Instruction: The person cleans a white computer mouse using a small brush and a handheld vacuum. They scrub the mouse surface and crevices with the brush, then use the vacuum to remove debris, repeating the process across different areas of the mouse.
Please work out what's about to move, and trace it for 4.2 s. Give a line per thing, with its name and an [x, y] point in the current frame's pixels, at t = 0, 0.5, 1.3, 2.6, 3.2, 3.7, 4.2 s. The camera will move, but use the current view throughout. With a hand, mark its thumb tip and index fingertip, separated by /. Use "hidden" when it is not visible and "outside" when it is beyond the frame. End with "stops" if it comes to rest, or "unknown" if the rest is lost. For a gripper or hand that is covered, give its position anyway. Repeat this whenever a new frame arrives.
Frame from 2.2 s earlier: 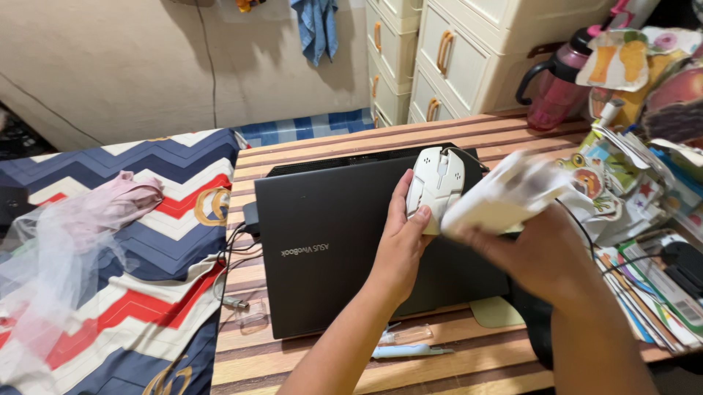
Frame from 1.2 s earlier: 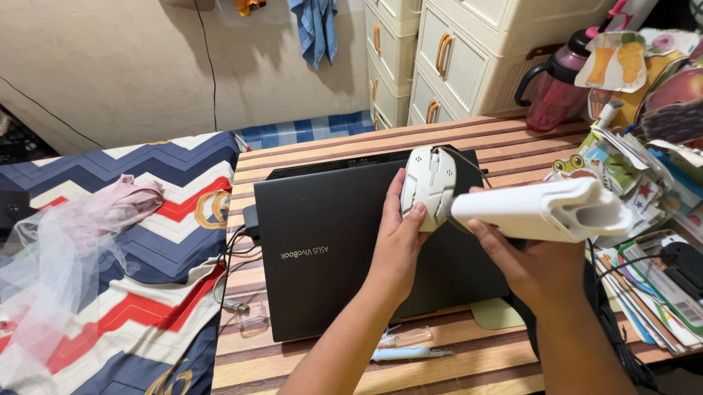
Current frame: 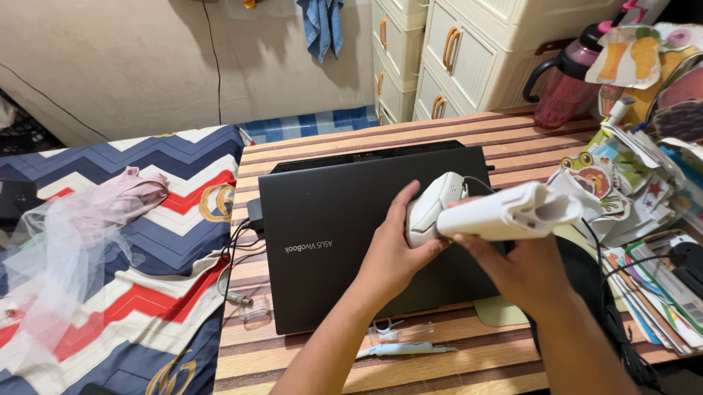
white wired computer mouse: [433, 206] [442, 204] [428, 224] [419, 233] [432, 229] [425, 236] [430, 223]
white cleaning brush with grey bristles: [505, 213] [474, 232] [525, 227] [489, 223] [529, 187] [498, 188] [535, 168]
left hand: [445, 243]/[417, 181] [445, 251]/[431, 191] [450, 244]/[438, 205] [442, 249]/[433, 211] [439, 251]/[429, 218] [443, 254]/[435, 220] [414, 244]/[403, 211]
right hand: [466, 233]/[471, 206] [443, 246]/[444, 222] [469, 231]/[481, 206] [451, 241]/[453, 221] [484, 208]/[527, 179] [470, 227]/[475, 185] [510, 211]/[515, 182]

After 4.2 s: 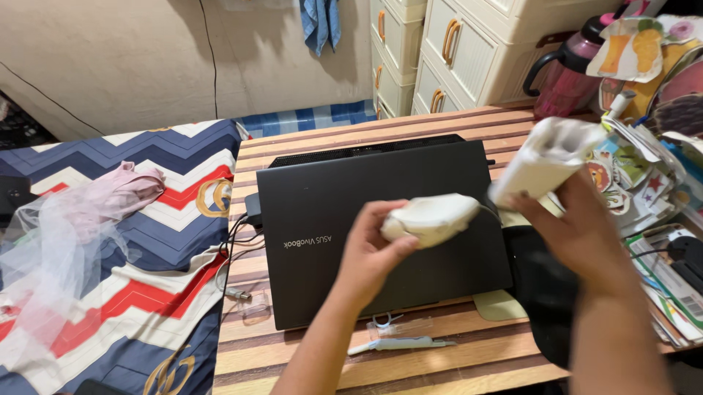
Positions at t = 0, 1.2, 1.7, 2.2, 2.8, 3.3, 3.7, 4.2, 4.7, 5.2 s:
white wired computer mouse: [432, 218] [426, 215] [443, 225] [441, 225] [447, 222] [444, 220] [447, 219] [446, 220] [449, 223] [444, 218]
white cleaning brush with grey bristles: [542, 162] [469, 318] [492, 318] stops
light blue cleaning pen: [398, 343] [442, 300] [628, 181] [567, 228] [561, 254] [550, 261] [534, 271] [564, 250] [607, 225] [588, 213]
left hand: [415, 240]/[404, 207] [414, 239]/[403, 203] [431, 250]/[422, 214] [433, 250]/[425, 215] [439, 251]/[428, 218] [437, 250]/[424, 218] [440, 251]/[426, 219] [442, 248]/[429, 216] [443, 244]/[438, 212] [433, 238]/[429, 203]
right hand: [513, 206]/[518, 176] [462, 316]/[453, 303] [613, 215]/[586, 209] [493, 224]/[508, 213] [492, 236]/[510, 225] [486, 235]/[505, 227] [469, 247]/[489, 236] [493, 232]/[511, 225] [514, 217]/[528, 207] [504, 222]/[517, 213]

